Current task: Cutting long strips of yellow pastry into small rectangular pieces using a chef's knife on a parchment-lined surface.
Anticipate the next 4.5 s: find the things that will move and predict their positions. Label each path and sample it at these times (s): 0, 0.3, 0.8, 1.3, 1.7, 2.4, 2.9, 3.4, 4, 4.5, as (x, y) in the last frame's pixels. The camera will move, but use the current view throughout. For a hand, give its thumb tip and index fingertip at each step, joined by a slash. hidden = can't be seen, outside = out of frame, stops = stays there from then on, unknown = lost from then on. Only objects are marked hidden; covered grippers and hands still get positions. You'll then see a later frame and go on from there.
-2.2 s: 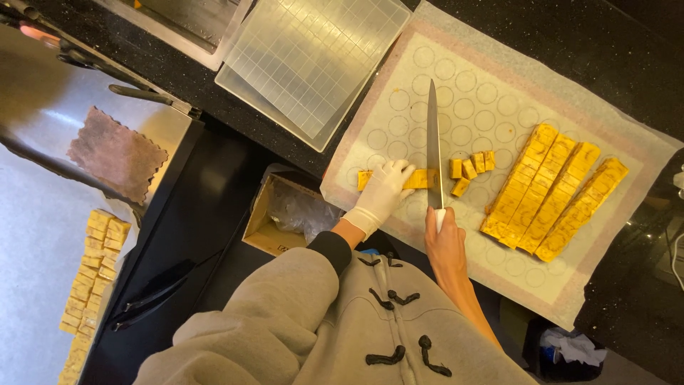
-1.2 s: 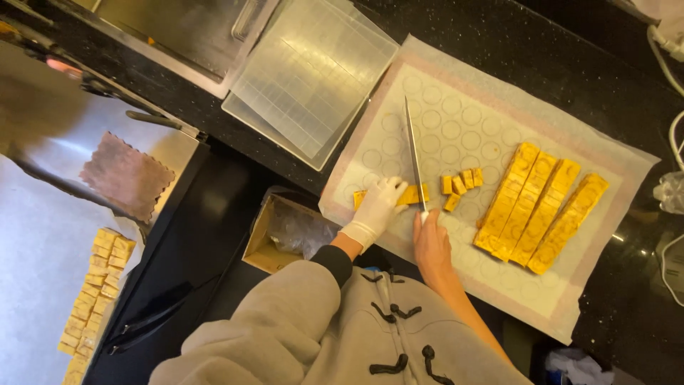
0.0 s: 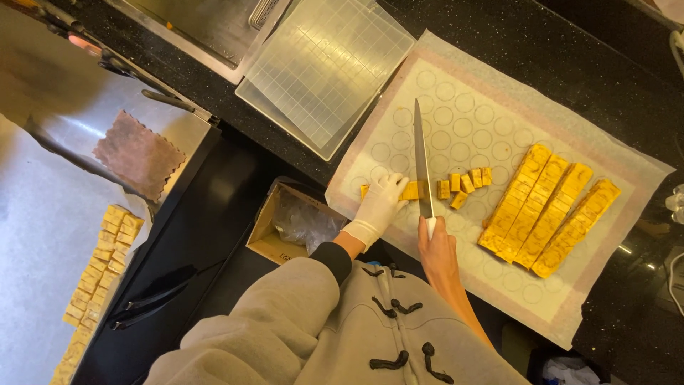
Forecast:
chef's knife with white handle: (423, 174) (423, 179) (417, 167) (446, 177) (428, 178) (423, 181) (425, 195) stops
right hand: (424, 221)/(430, 233) (420, 228)/(430, 235) (417, 213)/(428, 217) (438, 225)/(444, 236) (428, 226)/(433, 238) (421, 225)/(431, 231) (421, 241)/(431, 246) (421, 244)/(431, 251) (421, 237)/(432, 243) (421, 239)/(433, 245)

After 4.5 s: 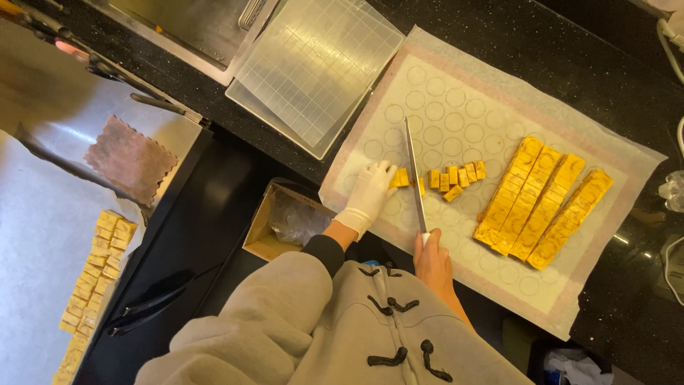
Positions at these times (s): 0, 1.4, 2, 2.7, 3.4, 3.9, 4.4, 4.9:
chef's knife with white handle: (417, 190) (414, 166) (414, 187) (422, 167) (413, 162) (412, 162) (415, 192) (409, 163)
left hand: (396, 189)/(395, 169) (401, 195)/(400, 175) (401, 196)/(401, 175) (388, 200)/(389, 174) stops
right hand: (415, 236)/(428, 241) (415, 212)/(421, 226) (413, 235)/(422, 243) (420, 212)/(429, 222) (411, 210)/(419, 220) (411, 209)/(418, 219) (411, 241)/(423, 244) (409, 209)/(419, 213)

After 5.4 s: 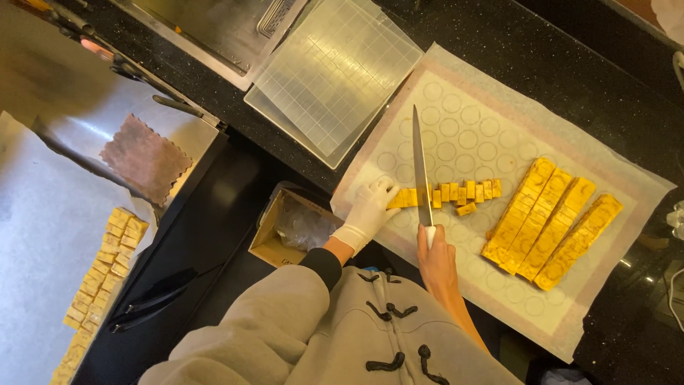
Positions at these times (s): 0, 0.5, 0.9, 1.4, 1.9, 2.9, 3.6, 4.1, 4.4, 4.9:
chef's knife with white handle: (422, 180) (415, 185) (416, 204) (413, 187) (427, 193) (410, 197) (409, 195) (415, 188) (410, 192) (409, 193)
right hand: (422, 230)/(430, 240) (416, 231)/(424, 242) (413, 252)/(425, 259) (412, 234)/(425, 235) (428, 240)/(436, 252) (409, 244)/(421, 251) (409, 244)/(425, 243) (417, 236)/(425, 246) (412, 240)/(420, 249) (412, 244)/(422, 249)

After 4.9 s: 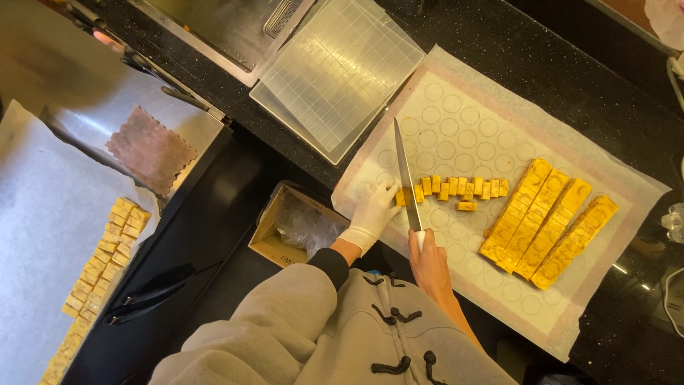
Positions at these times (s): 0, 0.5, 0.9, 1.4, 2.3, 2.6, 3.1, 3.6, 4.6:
chef's knife with white handle: (408, 188) (408, 187) (409, 191) (405, 185) (482, 181) (473, 180) (474, 172) (460, 166) (147, 228)
bunch of small yellow pastry pieces: hidden hidden hidden (415, 192) (420, 189) (421, 188) (418, 190) (381, 187) (53, 317)
left hand: (402, 209)/(399, 184) (403, 209)/(400, 185) (403, 210)/(398, 187) (402, 209)/(399, 189) (428, 206)/(419, 173) (429, 200)/(420, 179) (428, 201)/(420, 179) (390, 166)/(389, 182) (72, 313)/(60, 311)
right hand: (411, 238)/(420, 244) (410, 237)/(420, 243) (405, 236)/(417, 243) (404, 230)/(415, 236) (470, 228)/(467, 248) (467, 225)/(467, 246) (468, 218)/(465, 237) (450, 212)/(453, 232) (171, 262)/(186, 279)

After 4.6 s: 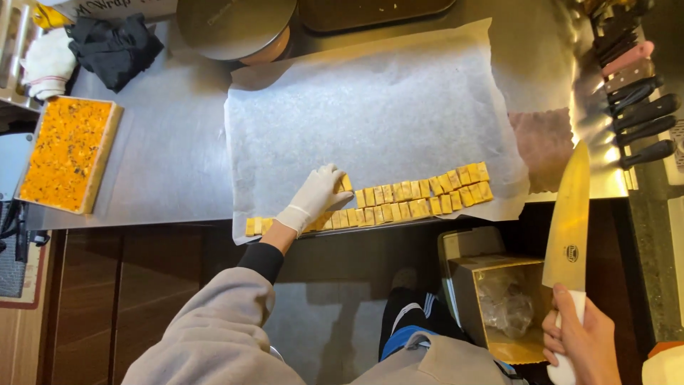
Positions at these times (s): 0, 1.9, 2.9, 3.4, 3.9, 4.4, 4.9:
chef's knife with white handle: (568, 237) hidden outside outside outside outside (467, 193)
bunch of small yellow pastry pieces: (342, 184) hidden hidden hidden hidden (316, 185) (316, 185)
bunch of small yellow pastry pieces: hidden hidden outside outside outside (444, 197) (297, 173)
left hand: (352, 194)/(342, 181) (618, 240)/(641, 198) outside outside outside (468, 211)/(448, 223) (302, 180)/(295, 165)

